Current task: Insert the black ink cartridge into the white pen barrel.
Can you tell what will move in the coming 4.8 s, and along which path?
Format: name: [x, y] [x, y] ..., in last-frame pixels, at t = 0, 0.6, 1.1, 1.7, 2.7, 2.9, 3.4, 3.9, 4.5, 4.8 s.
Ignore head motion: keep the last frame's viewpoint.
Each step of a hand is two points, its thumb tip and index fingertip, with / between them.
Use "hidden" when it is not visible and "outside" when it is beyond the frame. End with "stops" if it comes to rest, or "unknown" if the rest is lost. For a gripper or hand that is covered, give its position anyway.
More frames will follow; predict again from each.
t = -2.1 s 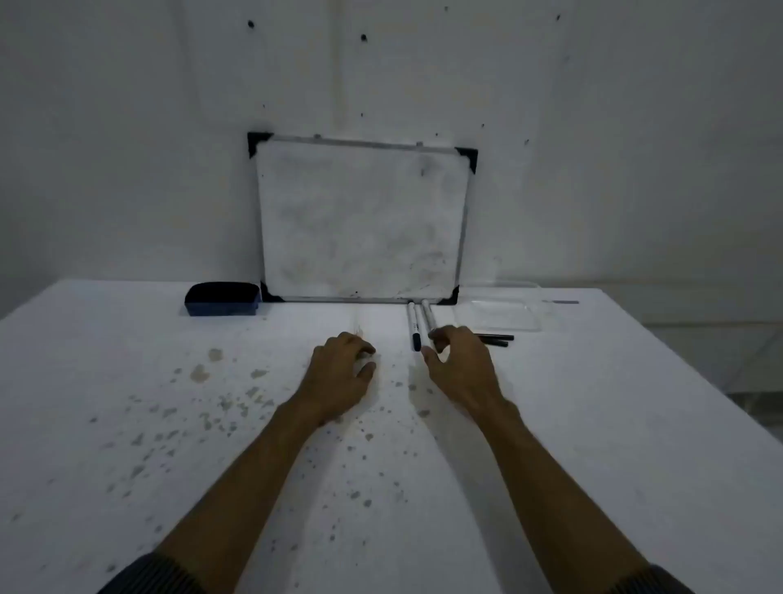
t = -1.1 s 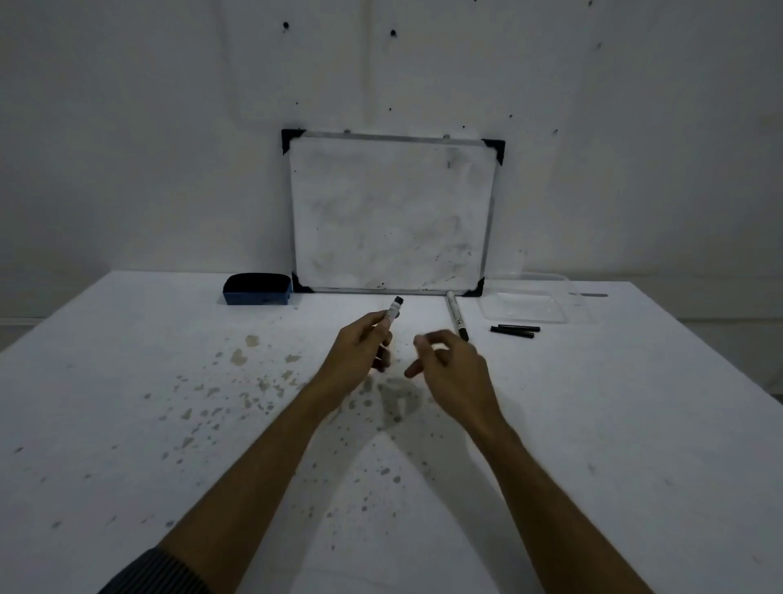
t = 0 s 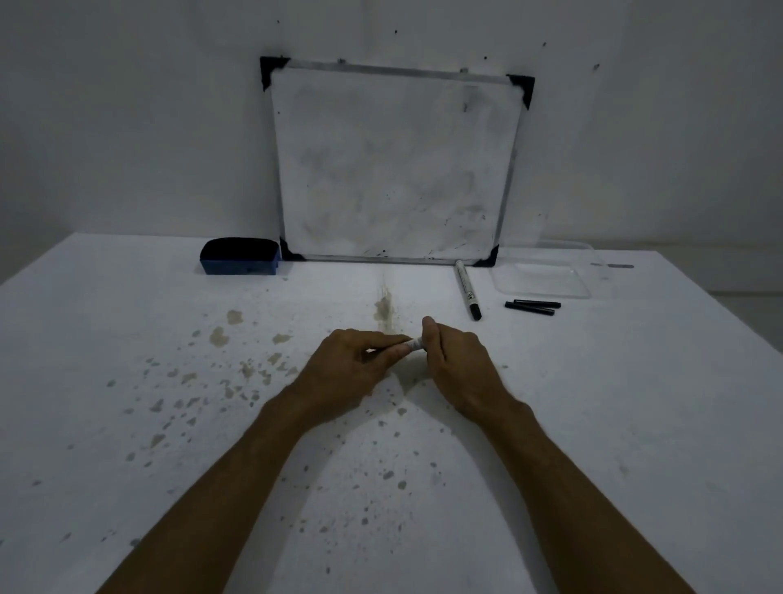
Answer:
white marker with black cap: [404, 347] [402, 345] [401, 343] [399, 352] [377, 338] [385, 306] [377, 302] [377, 299] [374, 305] [355, 301]
left hand: [408, 343]/[411, 327] [406, 341]/[416, 326] [402, 344]/[409, 321] [400, 347]/[410, 352] [389, 331]/[395, 325] [364, 294]/[372, 299] [390, 304]/[400, 310] [395, 308]/[400, 302] [391, 310]/[398, 318] [369, 301]/[384, 308]
right hand: [428, 319]/[425, 354] [430, 311]/[426, 353] [426, 311]/[424, 352] [431, 322]/[417, 348] [408, 323]/[400, 321] [438, 302]/[428, 305] [430, 319]/[394, 327] [418, 320]/[395, 327] [427, 314]/[402, 328] [434, 313]/[400, 317]

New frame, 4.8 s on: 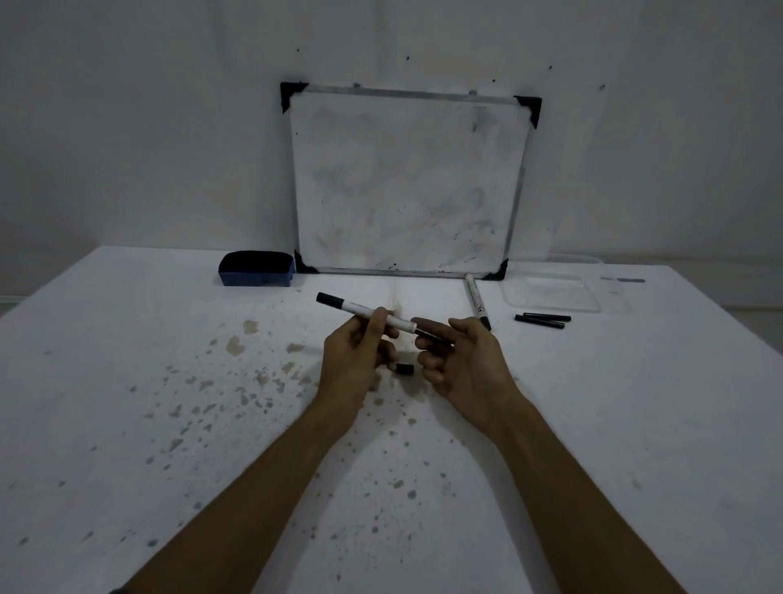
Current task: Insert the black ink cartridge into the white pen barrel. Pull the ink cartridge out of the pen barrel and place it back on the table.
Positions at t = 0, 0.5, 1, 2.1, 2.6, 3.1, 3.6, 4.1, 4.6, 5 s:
white marker with black cap: [366, 312] [354, 306] [441, 331] [445, 349] [445, 349] [459, 332] [482, 346] [462, 314] [410, 343] [395, 347]
black ink cartridge: [434, 338] [440, 330] [505, 340] [538, 274] [554, 280] stops
black ink cartridge: [540, 322] [540, 322] [540, 322] [540, 322] [540, 322] [540, 322] [541, 321] [527, 301] [471, 312] [451, 325]
left hand: [380, 312]/[395, 320] [369, 304]/[387, 317] [454, 345]/[428, 345] [449, 331]/[430, 315] [445, 309]/[434, 313] [470, 352]/[474, 324] [485, 346]/[480, 339] [468, 313]/[470, 308] [413, 331]/[432, 340] [401, 335]/[413, 353]
right hand: [443, 325]/[410, 328] [466, 341]/[458, 339] [529, 361]/[525, 350] [563, 278]/[555, 282] [487, 324]/[492, 326] [484, 346]/[485, 345] [566, 329]/[568, 319] [551, 320]/[546, 321] [488, 320]/[475, 324] [479, 324]/[468, 322]

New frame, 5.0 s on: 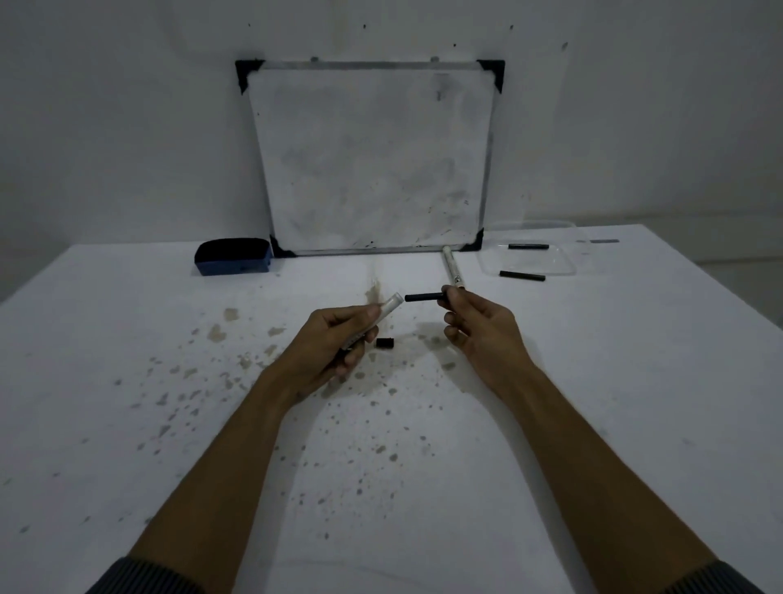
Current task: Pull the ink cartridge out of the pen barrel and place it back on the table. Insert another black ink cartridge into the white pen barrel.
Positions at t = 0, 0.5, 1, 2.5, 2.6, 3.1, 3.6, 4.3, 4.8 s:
white marker with black cap: [372, 322] [387, 327] [353, 309] [386, 324] [387, 327] [387, 316] [329, 302] [301, 274] [303, 272]
small black end cap: [384, 343] [384, 343] [384, 343] [418, 306] [417, 311] [411, 297] [347, 280] hidden hidden
left hand: [375, 310]/[388, 326] [388, 319]/[402, 316] [351, 303]/[364, 308] [385, 315]/[399, 313] [385, 318]/[398, 316] [382, 307]/[400, 319] [325, 305]/[319, 297] [324, 296]/[295, 283] [361, 300]/[348, 281]
right hand: [451, 293]/[442, 293] [436, 304]/[430, 289] [387, 338]/[386, 317] [427, 310]/[420, 296] [425, 313]/[417, 301] [413, 310]/[408, 295] [377, 292]/[380, 280] [386, 304]/[392, 292] [450, 301]/[462, 285]

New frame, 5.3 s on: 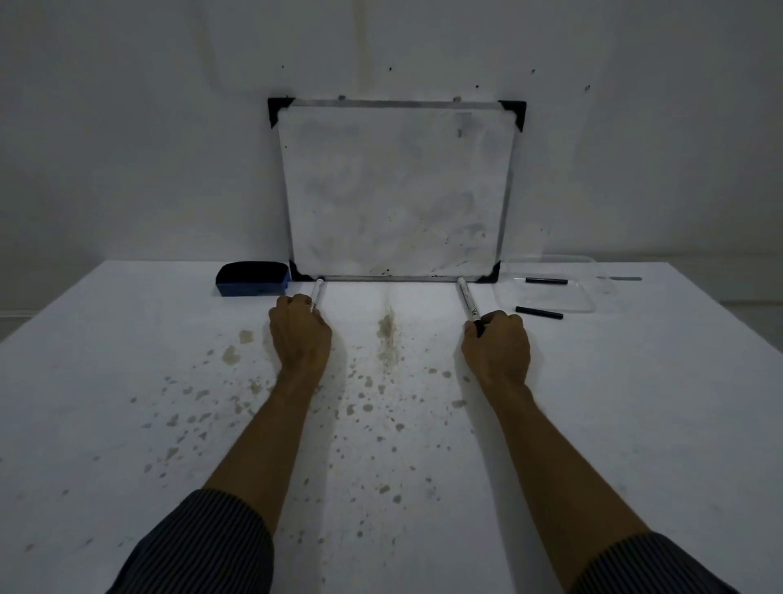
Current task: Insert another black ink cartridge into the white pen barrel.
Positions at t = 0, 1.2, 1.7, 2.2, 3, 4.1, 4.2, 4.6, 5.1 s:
white labelled marker with black cap: [470, 305] [428, 351] [437, 363] [432, 363] [419, 373] [364, 376] [370, 361] [383, 369] [387, 383]
small white end plug: [461, 282] hidden hidden hidden hidden [466, 342] [446, 351] [433, 362] [432, 363]
left hand: [310, 314]/[307, 310] [421, 355]/[425, 339] [436, 359]/[445, 365] [426, 366]/[432, 350] [423, 368]/[429, 354] [378, 358]/[394, 391] [379, 347]/[398, 373] [397, 340]/[413, 359] [414, 353]/[426, 364]
right hand: [471, 322]/[485, 326] [448, 328]/[444, 356] [465, 335]/[457, 365] [463, 333]/[459, 370] [439, 338]/[448, 385] [475, 317]/[464, 359] [456, 332]/[454, 367] [435, 357]/[438, 346] [426, 347]/[423, 334]

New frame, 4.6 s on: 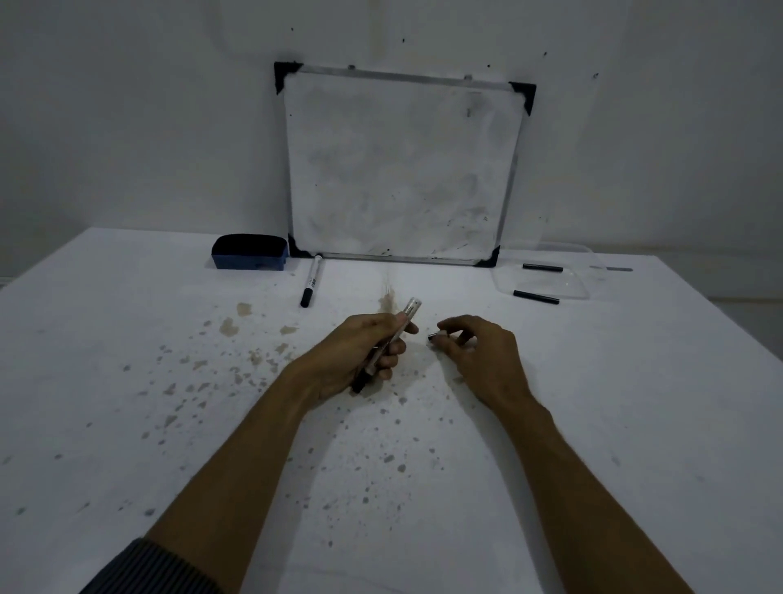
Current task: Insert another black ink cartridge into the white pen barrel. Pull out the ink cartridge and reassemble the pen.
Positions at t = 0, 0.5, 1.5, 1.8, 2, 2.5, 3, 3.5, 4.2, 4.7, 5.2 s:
white labelled marker with black cap: [385, 344] [390, 357] [441, 301] [435, 312] [444, 309] [459, 308] [468, 312] [469, 334] [483, 342] stops
dark grey ink cartridge: hidden hidden hidden hidden [396, 341] [393, 337] [394, 308] [423, 328] [549, 261] [541, 287] [541, 287]
left hand: [402, 314]/[417, 334] [420, 327]/[431, 339] [390, 282]/[420, 301] [395, 308]/[438, 319] [403, 311]/[435, 321] [412, 314]/[434, 321] [387, 307]/[402, 307] [427, 326]/[439, 321] [548, 257]/[542, 255] [542, 257]/[537, 255] [485, 328]/[480, 316]
right hand: [438, 334]/[441, 323] [433, 321]/[428, 309] [454, 297]/[443, 300] [436, 302]/[431, 308] [452, 293]/[444, 304] [471, 290]/[466, 305] [475, 324]/[483, 324] [488, 327]/[492, 327] [564, 328]/[592, 317] [563, 325]/[588, 315] [550, 305]/[559, 299]

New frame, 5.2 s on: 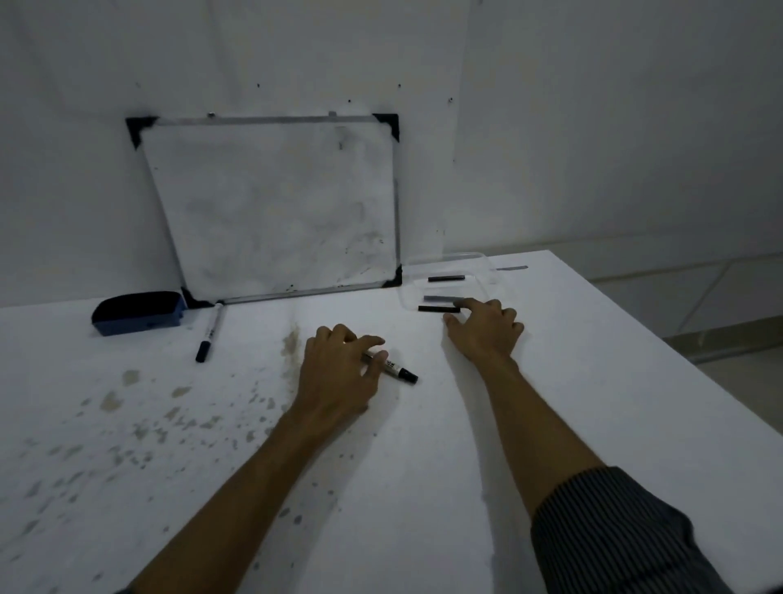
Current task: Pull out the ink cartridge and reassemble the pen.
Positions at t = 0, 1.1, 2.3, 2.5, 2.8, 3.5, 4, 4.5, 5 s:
white labelled marker with black cap: [387, 366] [350, 345] [288, 373] [293, 373] [284, 364] [289, 374] [296, 374] [294, 376] [314, 365]
small white end plug: [335, 373] [335, 373] [335, 373] [335, 373] [335, 373] [330, 350] [325, 357] [320, 362] [307, 312]
black ink cartridge: [439, 309] [412, 303] [337, 338] [329, 344] hidden hidden hidden hidden hidden
left hand: [382, 351]/[379, 340] [354, 303]/[364, 327] [288, 363]/[302, 368] [294, 365]/[306, 365] [283, 358]/[293, 352] [291, 367]/[304, 361] [293, 369]/[306, 366] [292, 368]/[305, 377] [308, 337]/[320, 336]
right hand: [449, 316]/[459, 308] [424, 322]/[420, 321] [352, 332]/[353, 316] [329, 344]/[332, 332] [335, 351]/[329, 342] [337, 350]/[334, 341] [330, 358]/[326, 346] [325, 365]/[323, 353] [314, 366]/[332, 358]

